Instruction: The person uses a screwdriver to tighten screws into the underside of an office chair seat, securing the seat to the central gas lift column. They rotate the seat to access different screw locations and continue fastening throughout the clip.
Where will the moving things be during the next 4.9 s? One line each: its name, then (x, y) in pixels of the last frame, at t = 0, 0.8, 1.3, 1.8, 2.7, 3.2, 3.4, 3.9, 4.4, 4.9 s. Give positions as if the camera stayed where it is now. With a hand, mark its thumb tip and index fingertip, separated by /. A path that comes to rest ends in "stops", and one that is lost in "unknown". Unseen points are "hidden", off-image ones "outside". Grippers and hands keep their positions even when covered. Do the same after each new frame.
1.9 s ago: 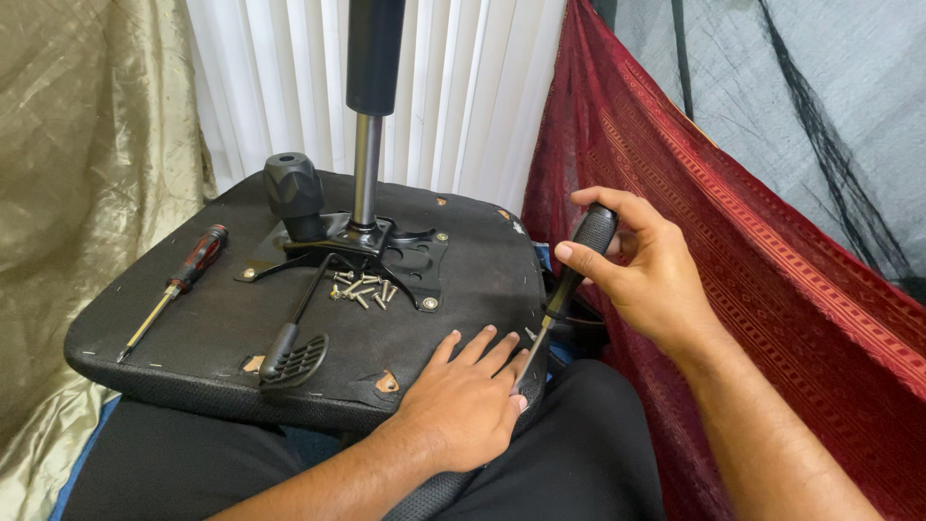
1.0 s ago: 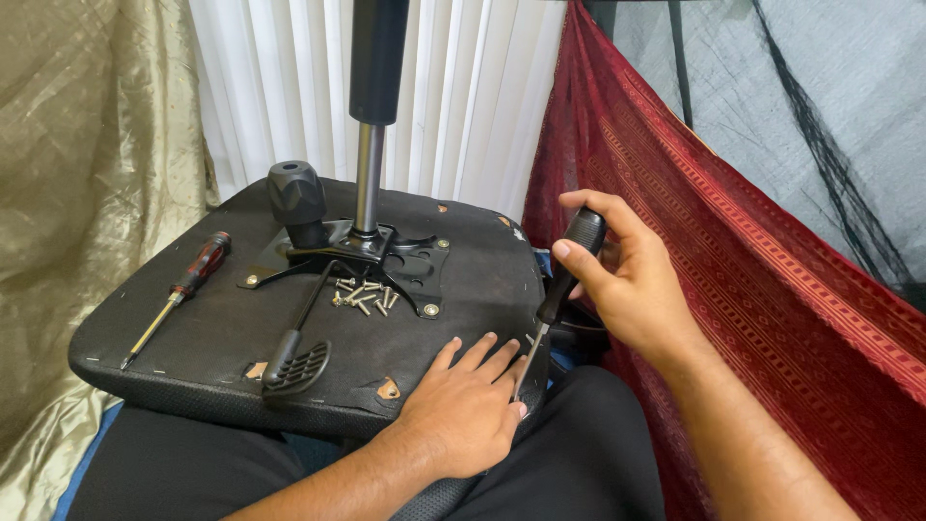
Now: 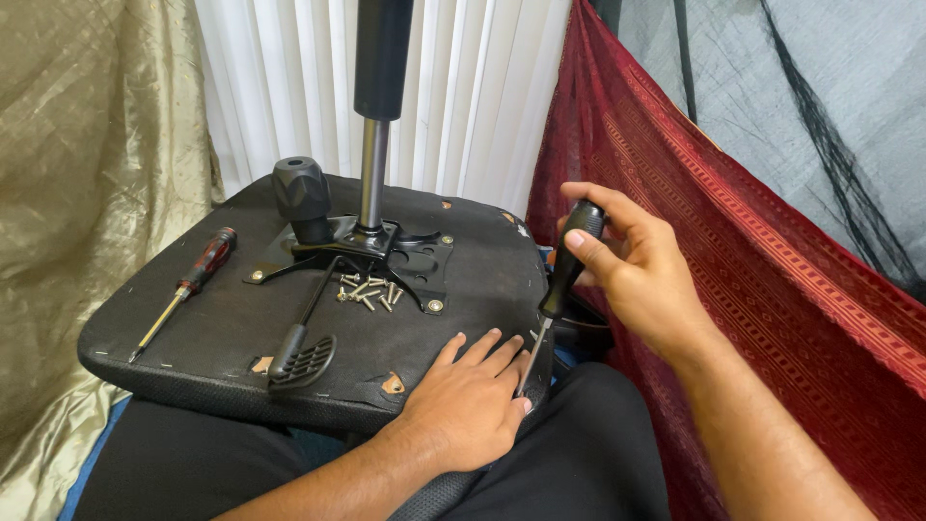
right hand: (570, 236)/(564, 192) (559, 236)/(555, 191) (555, 245)/(557, 198) (547, 241)/(559, 203) (547, 245)/(542, 199) (556, 252)/(554, 199) (553, 249)/(562, 198) (541, 252)/(546, 200) (554, 255)/(551, 197) (560, 256)/(555, 201)

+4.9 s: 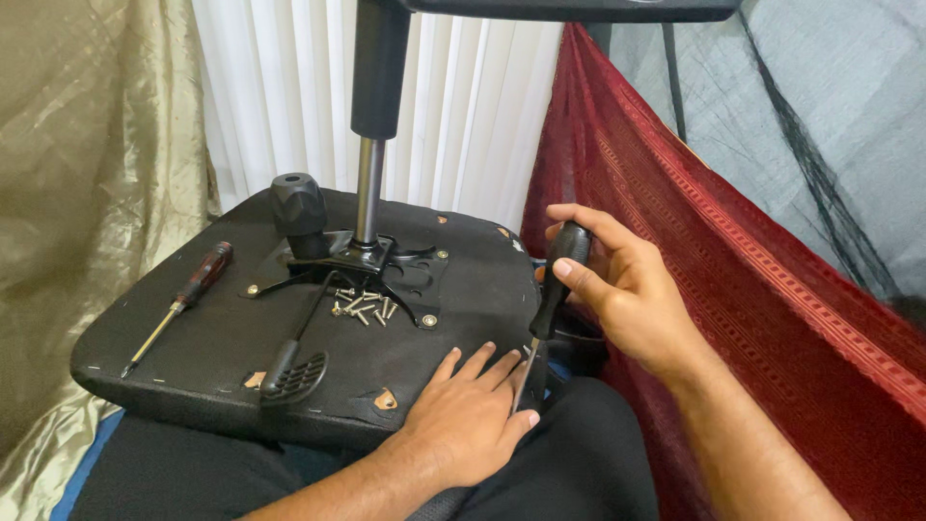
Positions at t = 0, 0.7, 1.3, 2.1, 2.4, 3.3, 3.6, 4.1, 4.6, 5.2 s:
right hand: (556, 270)/(551, 216) (539, 264)/(544, 214) (547, 268)/(560, 226) (548, 272)/(549, 204) (554, 276)/(551, 205) (556, 268)/(553, 213) (560, 254)/(550, 213) (539, 258)/(556, 222) (548, 258)/(555, 225) (544, 264)/(548, 222)

